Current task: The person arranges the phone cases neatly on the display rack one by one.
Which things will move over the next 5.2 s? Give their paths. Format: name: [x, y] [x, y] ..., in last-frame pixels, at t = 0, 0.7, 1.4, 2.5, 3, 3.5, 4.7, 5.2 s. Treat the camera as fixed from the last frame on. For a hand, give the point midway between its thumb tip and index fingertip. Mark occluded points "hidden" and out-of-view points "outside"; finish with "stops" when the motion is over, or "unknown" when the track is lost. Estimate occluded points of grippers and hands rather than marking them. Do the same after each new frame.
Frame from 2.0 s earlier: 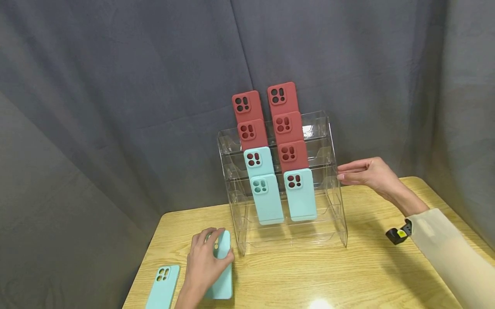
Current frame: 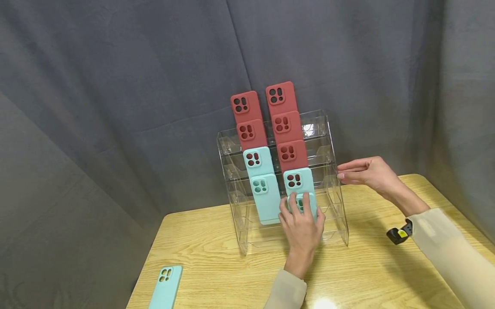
light blue phone case: [166, 290] [166, 290] [166, 290] [166, 290] [166, 290] [165, 291] [174, 283] [197, 265]
left hand: [309, 197] [310, 198] [267, 193] [196, 241] [186, 258] [186, 264] [187, 249] [202, 233]

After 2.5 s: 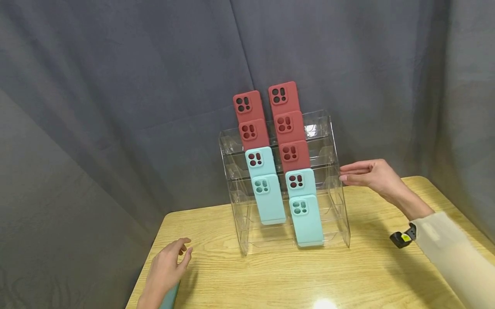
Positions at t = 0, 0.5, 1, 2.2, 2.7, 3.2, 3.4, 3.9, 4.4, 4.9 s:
light blue phone case: [167, 291] [167, 291] [166, 290] [175, 282] [198, 265] [234, 243] [246, 236] [261, 222] [269, 218] [274, 221]
left hand: [197, 240] [187, 257] [187, 262] [188, 248] [204, 232] [236, 215] [249, 210] [265, 200] [273, 197] [279, 200]

